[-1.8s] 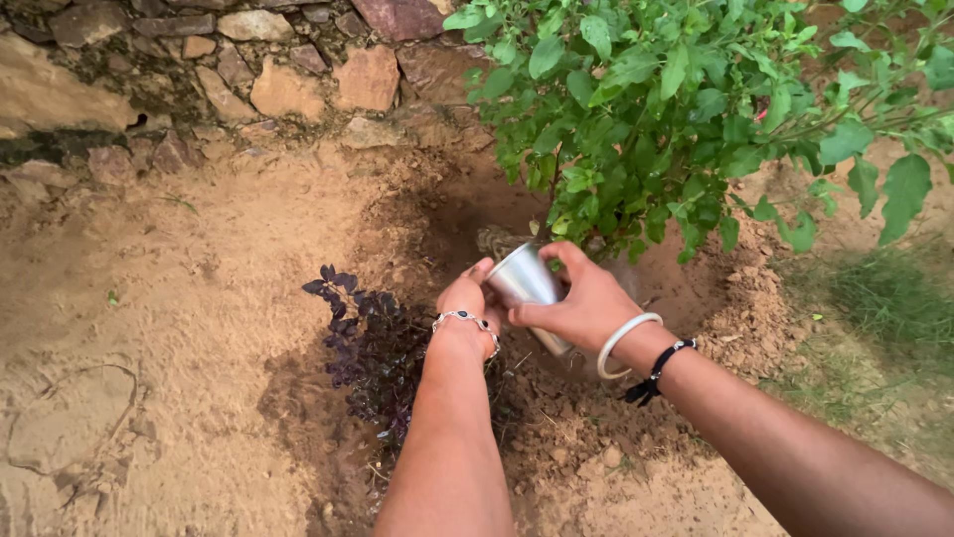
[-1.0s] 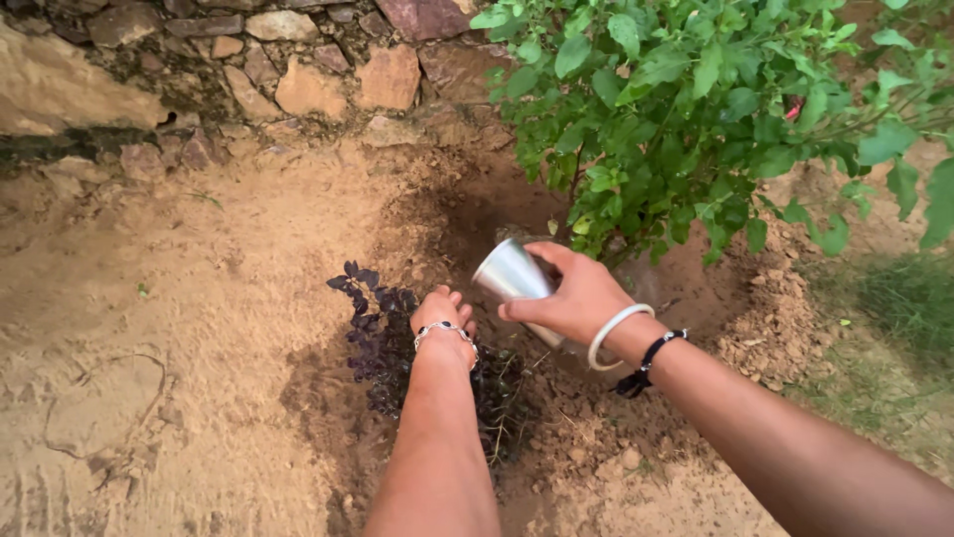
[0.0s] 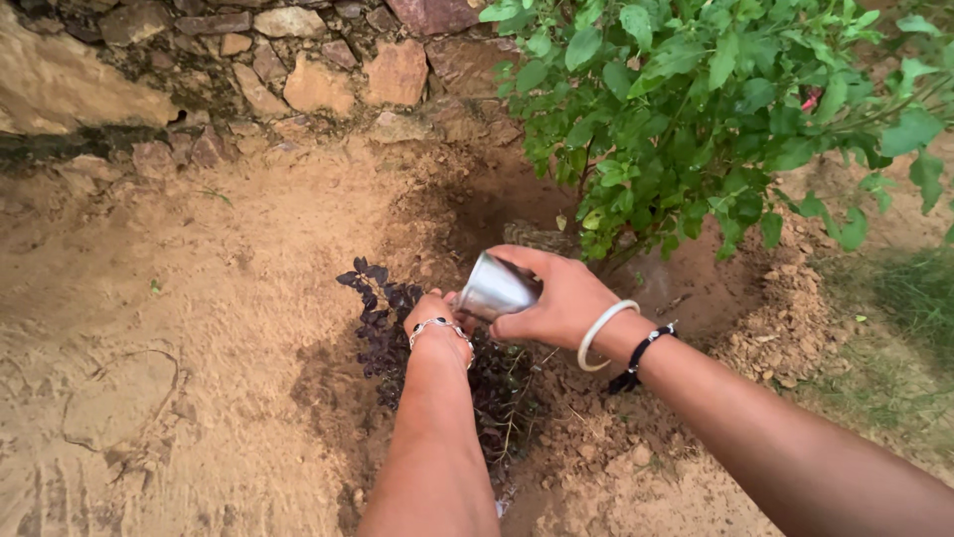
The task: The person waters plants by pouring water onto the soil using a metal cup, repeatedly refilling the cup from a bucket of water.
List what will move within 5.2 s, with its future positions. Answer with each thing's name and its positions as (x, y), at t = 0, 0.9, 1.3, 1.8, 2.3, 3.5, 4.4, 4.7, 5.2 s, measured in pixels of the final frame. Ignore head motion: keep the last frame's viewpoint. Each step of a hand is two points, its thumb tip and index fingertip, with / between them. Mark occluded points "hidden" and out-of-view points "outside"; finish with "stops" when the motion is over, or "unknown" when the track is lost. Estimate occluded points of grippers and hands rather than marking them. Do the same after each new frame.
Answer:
stainless steel cup: (504, 292) (490, 297) (490, 289) (487, 297) (482, 286) (505, 279) (528, 284) (526, 285) (543, 284)
left hand: (435, 291)/(448, 289) (433, 312)/(442, 307) (411, 305)/(419, 288) (418, 310)/(425, 300) (406, 293)/(415, 279) (420, 291)/(427, 279) (448, 282)/(460, 276) (453, 288)/(469, 282) (465, 281)/(487, 279)
right hand: (497, 333)/(493, 254) (487, 333)/(479, 258) (483, 327)/(487, 242) (480, 328)/(488, 262) (472, 320)/(499, 235) (490, 304)/(527, 236) (520, 310)/(548, 242) (520, 311)/(539, 251) (537, 309)/(559, 250)

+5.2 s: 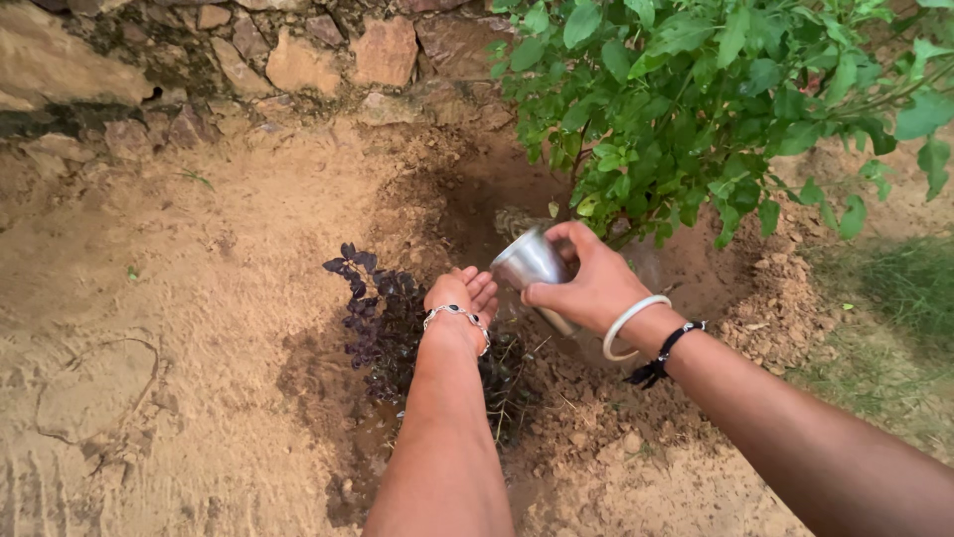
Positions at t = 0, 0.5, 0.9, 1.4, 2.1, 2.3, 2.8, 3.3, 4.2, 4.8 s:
stainless steel cup: (537, 274) (536, 278) (535, 276) (541, 282) (532, 279) (536, 279) (571, 286) (599, 297) (655, 322) (758, 361)
left hand: (454, 272)/(477, 269) (454, 276)/(475, 274) (456, 278)/(478, 276) (455, 277)/(475, 274) (468, 272)/(487, 272) (472, 271)/(489, 270) (508, 278)/(525, 273) (555, 282)/(569, 286) (687, 304)/(652, 294) (822, 357)/(783, 330)
right hand: (531, 299)/(552, 240) (529, 304)/(549, 248) (531, 295)/(550, 247) (539, 309)/(558, 248) (529, 294)/(551, 249) (535, 294)/(555, 253) (571, 298)/(593, 267) (591, 321)/(617, 248) (668, 329)/(691, 263) (805, 377)/(788, 351)

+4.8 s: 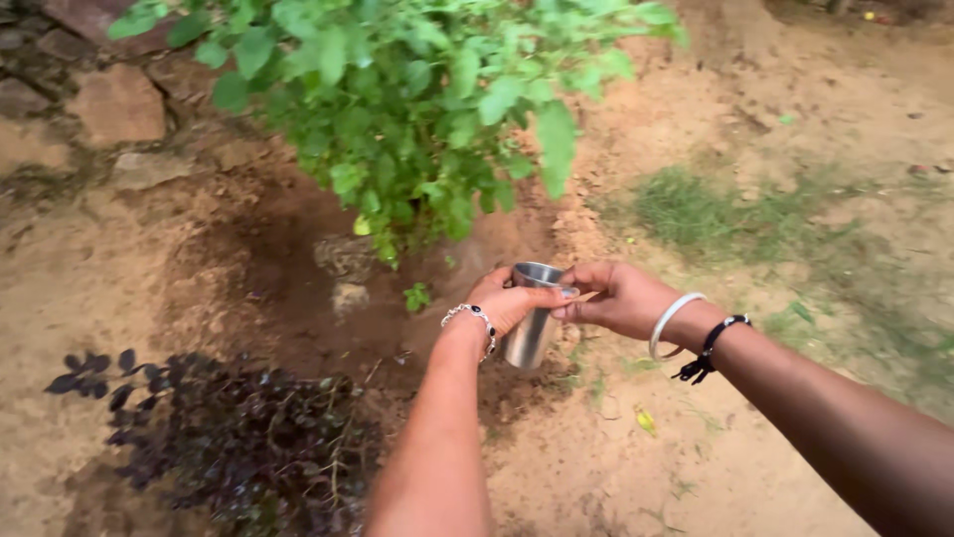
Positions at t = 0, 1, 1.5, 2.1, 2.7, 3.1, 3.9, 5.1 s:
stainless steel cup: (531, 313) (772, 298) outside outside outside outside outside outside
left hand: (565, 296)/(546, 279) (812, 270)/(762, 262) outside outside outside outside outside outside
right hand: (562, 315)/(551, 296) (807, 289)/(796, 276) outside outside outside outside outside outside

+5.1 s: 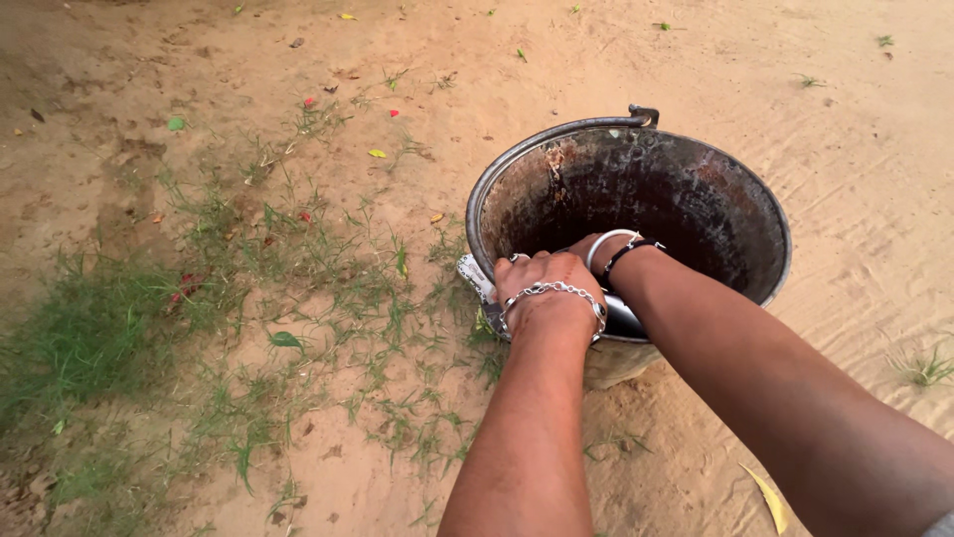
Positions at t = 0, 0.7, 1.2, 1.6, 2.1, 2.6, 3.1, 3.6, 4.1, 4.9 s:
stainless steel cup: (619, 313) (593, 278) (571, 247) (581, 281) (576, 260) (589, 210) (493, 153) (295, 269) (152, 377) outside
left hand: (574, 289)/(559, 273) (568, 281)/(580, 244) (559, 285)/(526, 208) (548, 276)/(457, 222) (549, 282)/(466, 232) (531, 270)/(465, 221) (470, 252)/(359, 191) (369, 294)/(288, 234) (240, 400)/(181, 351) outside
right hand: (573, 274)/(580, 270) (576, 274)/(578, 268) (567, 256)/(594, 241) (595, 294)/(609, 271) (573, 268)/(598, 251) (587, 188)/(618, 188) (483, 131)/(520, 124) (273, 256)/(306, 229) (129, 401)/(121, 274) outside

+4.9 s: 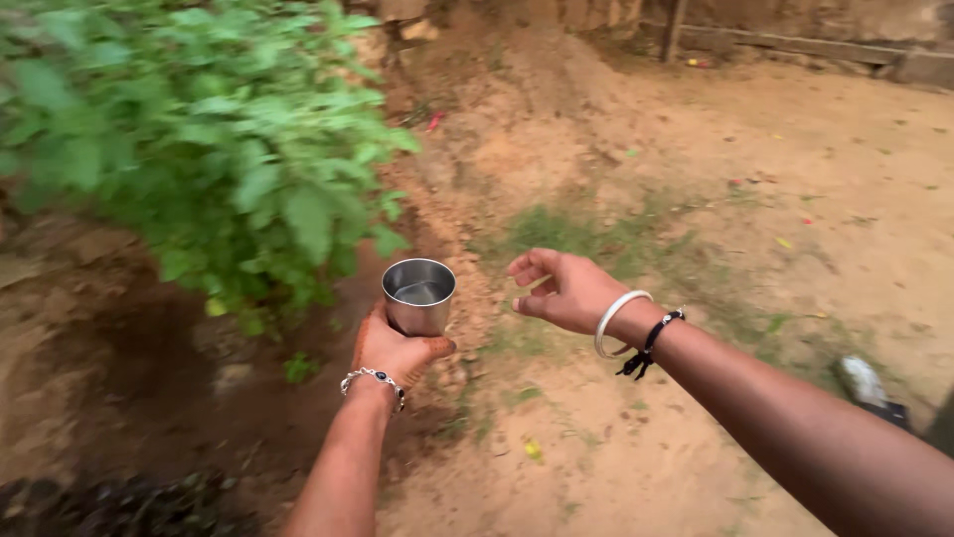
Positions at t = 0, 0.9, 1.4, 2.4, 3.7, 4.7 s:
stainless steel cup: (419, 303) (363, 334) (344, 339) (300, 346) (326, 344) (328, 345)
left hand: (449, 344)/(414, 306) (386, 359)/(345, 326) (368, 365)/(321, 335) (319, 378)/(267, 346) (341, 376)/(289, 335) (349, 373)/(300, 343)
right hand: (516, 306)/(515, 276) (414, 335)/(415, 303) (392, 309)/(389, 297) (375, 319)/(363, 326) (371, 320)/(359, 317) (366, 311)/(357, 312)

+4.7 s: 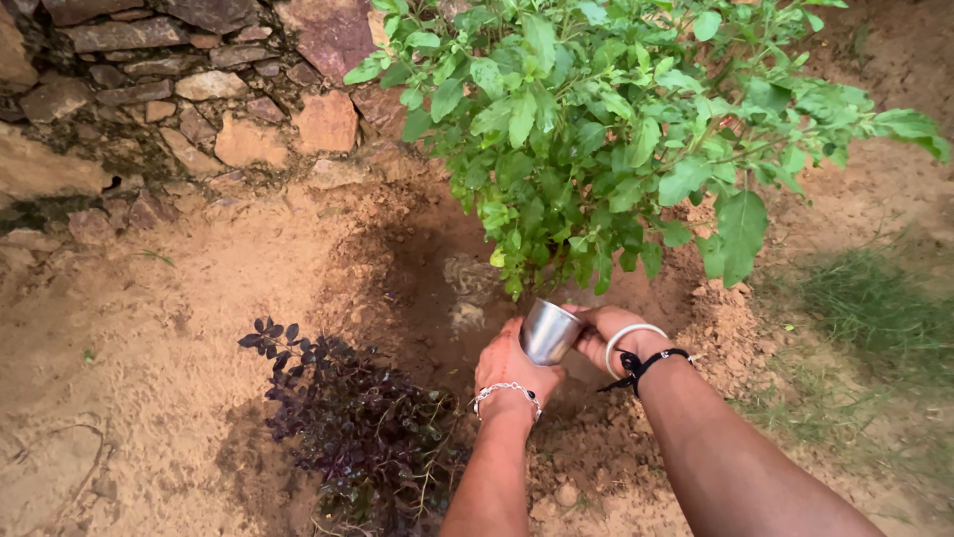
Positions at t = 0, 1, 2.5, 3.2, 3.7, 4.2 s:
left hand: (559, 372)/(521, 322) (566, 370)/(530, 330) (572, 368)/(532, 325) (574, 365)/(534, 324) stops
right hand: (577, 309)/(568, 307) (579, 305)/(566, 306) (592, 308)/(578, 308) stops

